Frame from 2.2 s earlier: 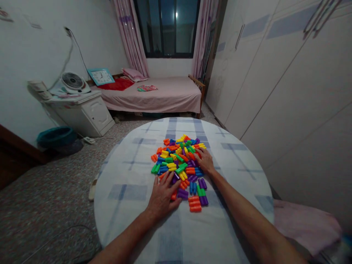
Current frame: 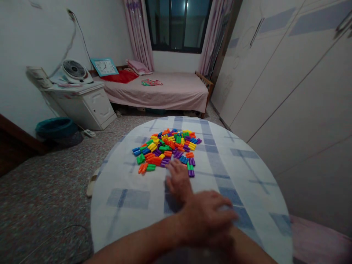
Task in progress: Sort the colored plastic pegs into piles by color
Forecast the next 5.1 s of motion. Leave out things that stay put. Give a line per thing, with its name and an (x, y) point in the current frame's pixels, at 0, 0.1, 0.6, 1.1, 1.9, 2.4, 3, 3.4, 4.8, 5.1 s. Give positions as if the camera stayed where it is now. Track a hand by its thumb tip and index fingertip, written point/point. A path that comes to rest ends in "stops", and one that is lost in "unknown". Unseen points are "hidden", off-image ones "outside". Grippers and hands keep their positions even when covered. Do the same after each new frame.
pile of mixed colored pegs: (167, 149) (167, 149) (167, 149) (169, 142) (169, 136) stops
orange double peg: hidden hidden hidden hidden hidden (196, 147) (212, 150) stops
orange triple peg: (201, 218) (201, 218) (201, 218) (180, 160) (181, 153) (181, 153) (181, 153) (180, 154) (183, 137) (222, 146)
left hand: (231, 235)/(234, 219) outside (223, 242)/(228, 233) (168, 160)/(158, 145) (167, 153)/(170, 149) (166, 152)/(168, 149) (167, 154)/(170, 150) (167, 154)/(169, 148) stops
right hand: (169, 177)/(167, 167) (145, 210)/(139, 203) (153, 202)/(152, 195) (175, 162)/(182, 147) (186, 148)/(184, 142) (197, 149)/(196, 148) (188, 149)/(188, 147) (179, 157)/(181, 153) (184, 142)/(184, 138) (222, 148)/(224, 146)

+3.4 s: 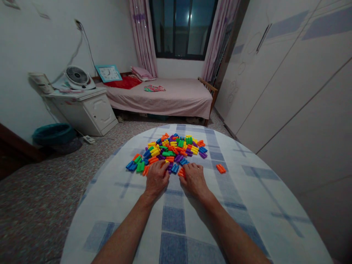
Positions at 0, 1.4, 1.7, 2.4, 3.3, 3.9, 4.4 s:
orange triple peg: (181, 172) (186, 154) (234, 165) (243, 176) stops
small bunch of orange pegs: hidden hidden hidden hidden (180, 164) (201, 159) (184, 153)
right hand: (181, 175)/(183, 171) (187, 157)/(187, 152) (233, 165)/(235, 163) (225, 162)/(225, 157) (183, 166)/(180, 163) (199, 153)/(199, 154) (183, 154)/(183, 153)

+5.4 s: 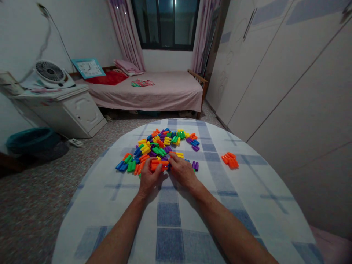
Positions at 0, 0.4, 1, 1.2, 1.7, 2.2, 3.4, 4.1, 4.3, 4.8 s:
small bunch of orange pegs: (197, 150) (207, 152) (233, 162) (240, 166) stops
joined orange pegs: (159, 166) (155, 163) (159, 165) (161, 165) (170, 168) (246, 158) (241, 157) stops
yellow triple peg: (180, 155) (180, 155) (180, 155) (180, 155) (180, 155) (180, 155) (183, 156) (173, 163) stops
orange double peg: hidden (179, 154) (179, 154) (179, 154) (179, 154) (179, 154) (179, 155) (167, 162) stops
left hand: (161, 163)/(157, 160) (157, 164)/(154, 154) (155, 162)/(156, 156) (158, 163)/(157, 156) (165, 167)/(165, 160) (162, 167)/(163, 164) (160, 167)/(163, 163) (169, 169)/(169, 162) stops
right hand: (172, 166)/(168, 163) (204, 149)/(204, 145) (232, 152)/(234, 147) (205, 156)/(203, 151) (176, 166)/(174, 166) (253, 161)/(252, 158) (184, 159)/(184, 151) (176, 163)/(175, 154) (175, 163)/(174, 156) (175, 163)/(172, 159)

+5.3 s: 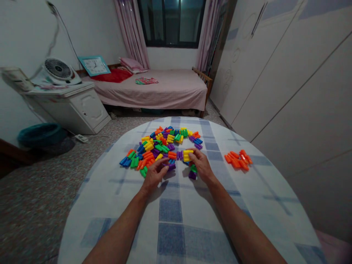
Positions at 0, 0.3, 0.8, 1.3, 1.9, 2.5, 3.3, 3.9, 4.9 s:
yellow triple peg: (188, 155) (180, 163) (171, 166) (163, 162) (163, 163) (171, 165) (222, 173) (246, 187) (243, 186)
yellow double peg: hidden hidden hidden hidden (180, 141) (183, 161) hidden hidden (264, 199)
purple double peg: (171, 166) (174, 176) stops
left hand: (169, 166)/(168, 160) (170, 167)/(170, 162) (171, 168)/(170, 163) (165, 162)/(164, 157) (164, 161)/(165, 158) (171, 166)/(170, 161) (170, 167)/(170, 164) (170, 166)/(170, 164) (158, 162)/(161, 157)
right hand: (189, 153)/(187, 151) (181, 161)/(178, 159) (179, 163)/(175, 160) (196, 146)/(193, 142) (182, 144)/(181, 139) (180, 162)/(177, 156) (226, 175)/(222, 172) (252, 187)/(248, 185) (181, 146)/(177, 141)

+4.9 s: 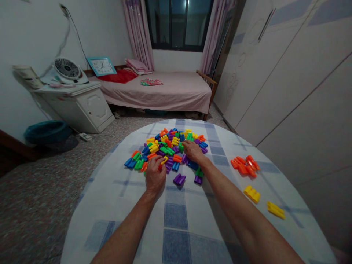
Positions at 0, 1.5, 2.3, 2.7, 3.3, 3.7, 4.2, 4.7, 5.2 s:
orange double peg: (235, 164) (235, 164) (235, 164) (235, 164) (231, 159) (226, 152) hidden hidden hidden
orange triple peg: (243, 169) (243, 169) (243, 169) (243, 169) (237, 161) (229, 152) (232, 154) stops
joined orange pegs: (252, 163) (252, 163) (252, 163) (252, 163) (244, 153) (241, 151) (237, 148) stops
small bunch of yellow pegs: hidden (179, 145) (254, 209) (256, 211) (263, 215) stops
green double peg: (199, 173) (199, 173) (199, 173) (199, 173) (199, 173) (199, 173) (197, 174) (199, 170) (186, 178)
left hand: (163, 165)/(166, 159) (163, 164)/(166, 160) (162, 164)/(164, 160) (162, 164)/(164, 160) (162, 164)/(164, 160) (162, 164)/(165, 160) (162, 164)/(165, 160) (175, 173)/(180, 167) (182, 174)/(180, 165)
right hand: (186, 149)/(182, 144) (180, 143)/(178, 140) (258, 204)/(253, 202) (260, 196)/(262, 185) (229, 161)/(239, 151) (223, 154)/(231, 143) (192, 184)/(197, 169) (200, 177)/(203, 165) (189, 186)/(189, 172)

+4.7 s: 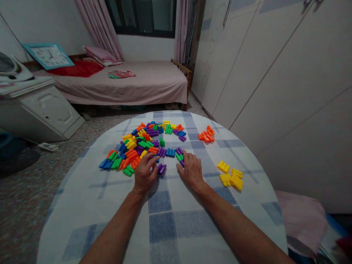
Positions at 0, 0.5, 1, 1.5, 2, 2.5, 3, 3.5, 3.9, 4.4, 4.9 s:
green double peg: (180, 157) (166, 167) (172, 163) (171, 161) (158, 162) (156, 159) (166, 167) (176, 164) (179, 159) (175, 167) (203, 148)
purple double peg: (182, 164) (172, 168) (179, 166) (179, 164) (164, 169) stops
purple double peg: (162, 169) (162, 169) (162, 169) (167, 175) (169, 185) stops
green double peg: (129, 171) (129, 171) (129, 171) (129, 171) (129, 171) (129, 171) (129, 171) (142, 169) (153, 168) (167, 166) (200, 148)
left hand: (156, 164)/(160, 158) (161, 163)/(160, 155) (149, 158)/(151, 164) (165, 168)/(166, 165) (158, 161)/(157, 167) (158, 162)/(159, 164) (166, 170)/(167, 165) (137, 166)/(133, 166) (137, 166)/(135, 163) (172, 166)/(172, 166) (162, 158)/(160, 157)
right hand: (181, 163)/(183, 152) (169, 173)/(167, 159) (173, 168)/(172, 162) (174, 165)/(173, 162) (169, 170)/(168, 174) (172, 170)/(173, 174) (169, 170)/(164, 165) (178, 165)/(173, 160) (180, 161)/(176, 156) (172, 171)/(167, 163) (202, 150)/(200, 147)

